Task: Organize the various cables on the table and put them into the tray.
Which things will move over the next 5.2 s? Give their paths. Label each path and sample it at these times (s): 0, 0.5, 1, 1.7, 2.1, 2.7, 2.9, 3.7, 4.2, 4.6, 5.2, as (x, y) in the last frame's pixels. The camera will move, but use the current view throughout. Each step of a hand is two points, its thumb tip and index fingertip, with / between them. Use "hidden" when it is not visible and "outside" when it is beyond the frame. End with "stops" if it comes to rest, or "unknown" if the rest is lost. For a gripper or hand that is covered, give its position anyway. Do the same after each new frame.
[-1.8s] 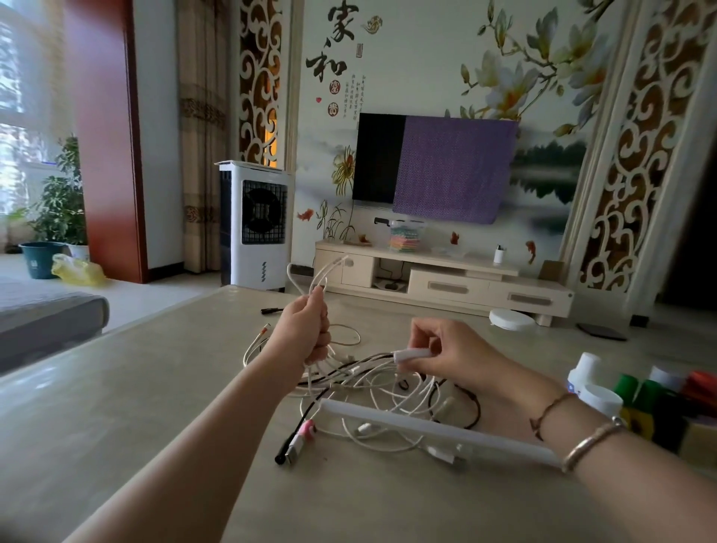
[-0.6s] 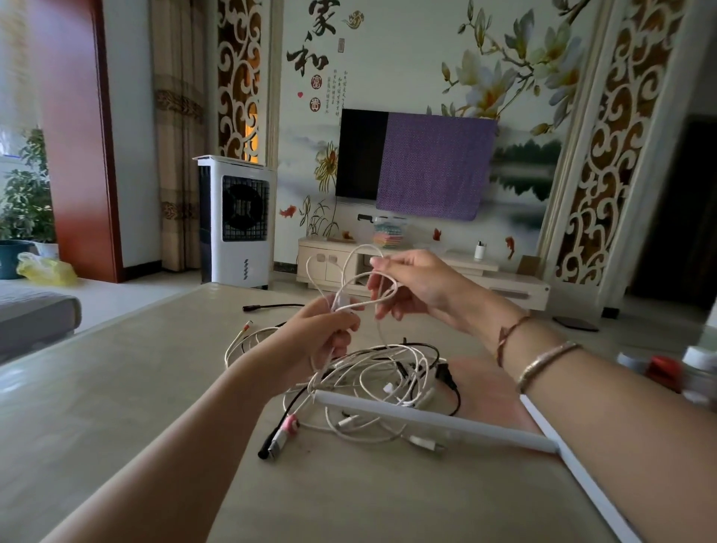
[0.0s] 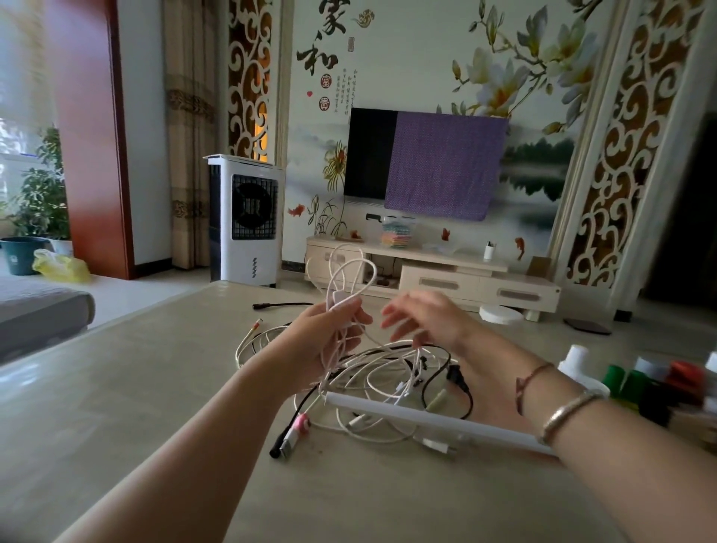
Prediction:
thin white cable with inline switch: (343, 293) (321, 286) (355, 299) (328, 294) (319, 291) (324, 296) (316, 294) (339, 298) (313, 294) (313, 304) (322, 318)
left hand: (361, 304)/(368, 325) (339, 284)/(338, 301) (385, 326)/(378, 333) (356, 314)/(365, 318) (345, 296)/(359, 304) (349, 302)/(352, 314) (335, 300)/(339, 310) (378, 313)/(363, 326) (339, 290)/(341, 300) (339, 284)/(340, 298) (340, 321)/(349, 335)
right hand: (389, 300)/(383, 319) (397, 362)/(400, 371) (398, 303)/(395, 300) (411, 331)/(415, 303) (429, 353)/(424, 361) (391, 300)/(401, 303) (410, 296)/(415, 299) (353, 288)/(363, 287) (353, 346)/(350, 322) (350, 364)/(323, 351) (365, 310)/(352, 302)

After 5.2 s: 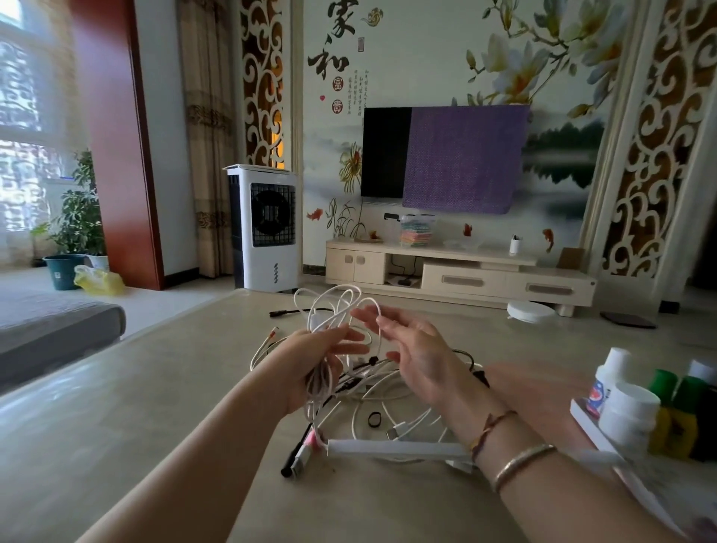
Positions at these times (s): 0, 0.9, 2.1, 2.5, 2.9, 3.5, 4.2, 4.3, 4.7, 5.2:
thin white cable with inline switch: (332, 327) (365, 345) (376, 353) (352, 343) (358, 343) (358, 342) (364, 346) (367, 344) (361, 341) (360, 345)
black elastic hair tie: hidden hidden hidden (369, 363) (372, 362) (377, 360) (377, 365) (379, 363) (387, 351) (373, 367)
left hand: (351, 330)/(362, 344) (400, 354)/(408, 366) (407, 358)/(413, 367) (380, 338)/(387, 344) (387, 343)/(391, 347) (383, 341)/(381, 355) (384, 347)/(381, 361) (393, 346)/(388, 364) (381, 343)/(381, 362) (382, 343)/(382, 372)
right hand: (376, 318)/(363, 310) (393, 343)/(394, 339) (406, 326)/(412, 320) (368, 368)/(373, 358) (375, 361)/(377, 356) (381, 357)/(385, 354) (376, 363)/(380, 357) (380, 358)/(383, 359) (395, 342)/(387, 354) (376, 368)/(374, 365)

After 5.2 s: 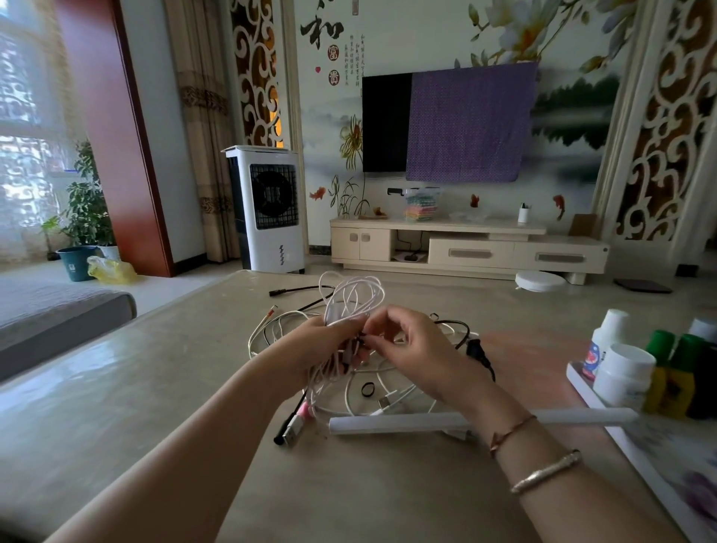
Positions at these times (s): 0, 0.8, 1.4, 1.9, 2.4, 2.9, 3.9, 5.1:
thin white cable with inline switch: (347, 317) (351, 315) (346, 310) (356, 309) (353, 310) (364, 315) (383, 351) (387, 353)
black elastic hair tie: (361, 338) (378, 325) (382, 326) (418, 324) (388, 318) (408, 313) (384, 342) (389, 352)
left hand: (370, 314)/(372, 342) (371, 315)/(370, 332) (364, 308)/(361, 327) (375, 312)/(368, 327) (368, 316)/(361, 336) (381, 321)/(365, 347) (391, 364)/(367, 374) (381, 365)/(387, 355)
right hand: (364, 339)/(361, 336) (385, 322)/(384, 324) (396, 314)/(417, 324) (409, 308)/(399, 324) (380, 300)/(365, 304) (411, 288)/(387, 283) (370, 322)/(369, 328) (388, 336)/(384, 342)

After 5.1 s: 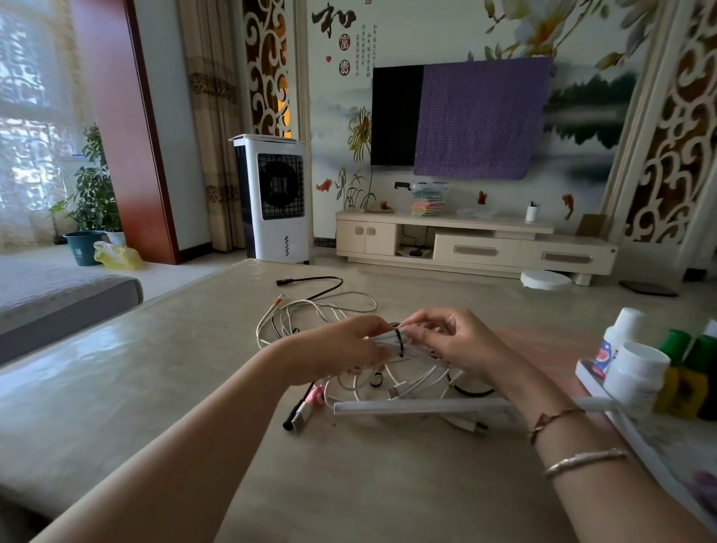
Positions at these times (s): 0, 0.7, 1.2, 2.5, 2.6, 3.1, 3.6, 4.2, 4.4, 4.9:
thin white cable with inline switch: (398, 344) (397, 350) (416, 376) outside outside outside outside outside outside outside
white LED light bar: (470, 404) (470, 404) (516, 418) outside outside outside outside outside outside hidden
black elastic hair tie: (400, 343) (395, 346) (410, 376) outside (714, 346) outside outside hidden hidden hidden
left hand: (391, 355)/(397, 346) (407, 358)/(395, 349) (424, 411)/(415, 363) outside outside outside outside outside (683, 391)/(687, 400) (371, 363)/(390, 364)
right hand: (399, 327)/(395, 332) (412, 331)/(401, 320) (514, 410)/(490, 393) outside outside outside outside outside outside (463, 367)/(443, 368)

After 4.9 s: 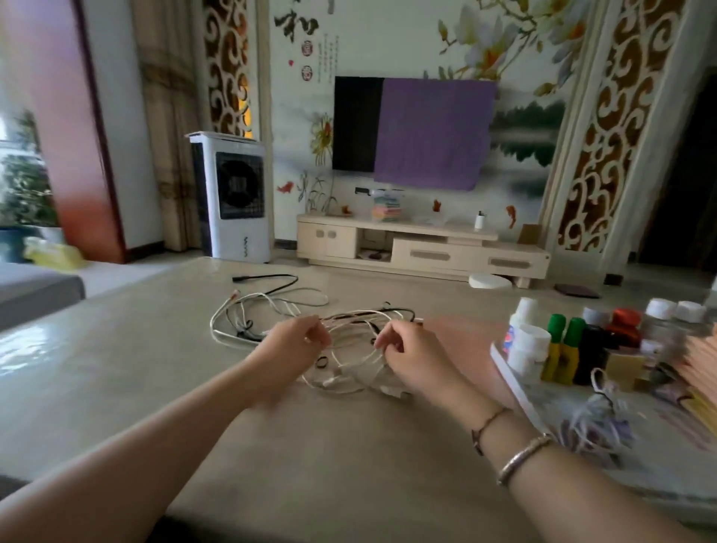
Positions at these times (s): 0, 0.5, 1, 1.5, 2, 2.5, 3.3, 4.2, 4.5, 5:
thick beige USB cable: (342, 334) (342, 334) (336, 342) (300, 306) (327, 334) (318, 348) (323, 318) (312, 272) (314, 279) (314, 304)
left hand: (315, 346)/(331, 346) (343, 370)/(333, 358) (337, 348)/(338, 359) (307, 287)/(325, 289) (336, 312)/(328, 344) (335, 342)/(333, 352) (314, 325)/(317, 340) (308, 282)/(328, 287) (313, 283)/(329, 295) (321, 296)/(324, 309)
right hand: (392, 346)/(376, 348) (392, 351)/(372, 357) (367, 336)/(368, 330) (328, 354)/(329, 346) (348, 333)/(347, 325) (333, 342)/(331, 330) (363, 315)/(356, 307) (365, 302)/(379, 264) (386, 276)/(374, 272) (368, 290)/(363, 293)

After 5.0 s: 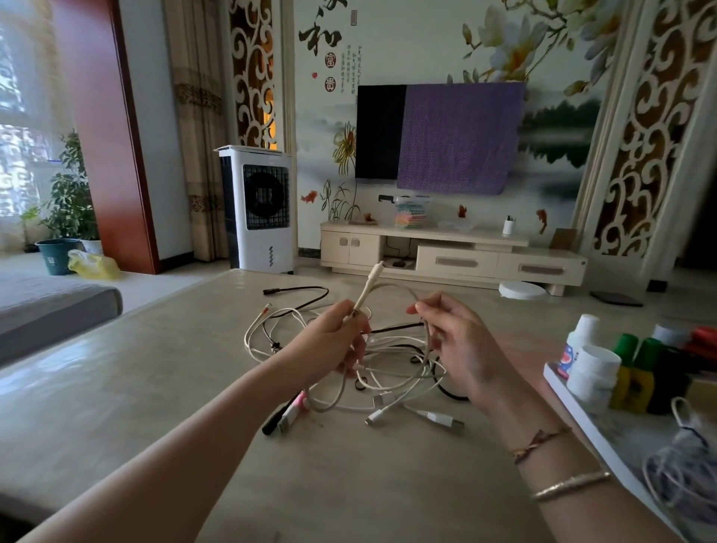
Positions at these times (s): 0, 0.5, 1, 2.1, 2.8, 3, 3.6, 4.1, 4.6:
thick beige USB cable: (358, 325) (376, 310) (325, 297) (362, 351) (356, 342) (344, 333) (362, 330) (341, 311) (314, 336)
left hand: (365, 315)/(368, 330) (394, 331)/(385, 332) (340, 276)/(353, 291) (388, 356)/(381, 353) (376, 340)/(398, 344) (360, 333)/(376, 336) (384, 325)/(380, 332) (357, 299)/(365, 305) (333, 321)/(327, 331)
right hand: (416, 309)/(411, 313) (428, 285)/(418, 284) (356, 371)/(360, 367) (392, 348)/(374, 338) (404, 328)/(399, 332) (431, 305)/(428, 307) (412, 311)/(403, 311) (388, 336)/(373, 365) (384, 365)/(376, 379)

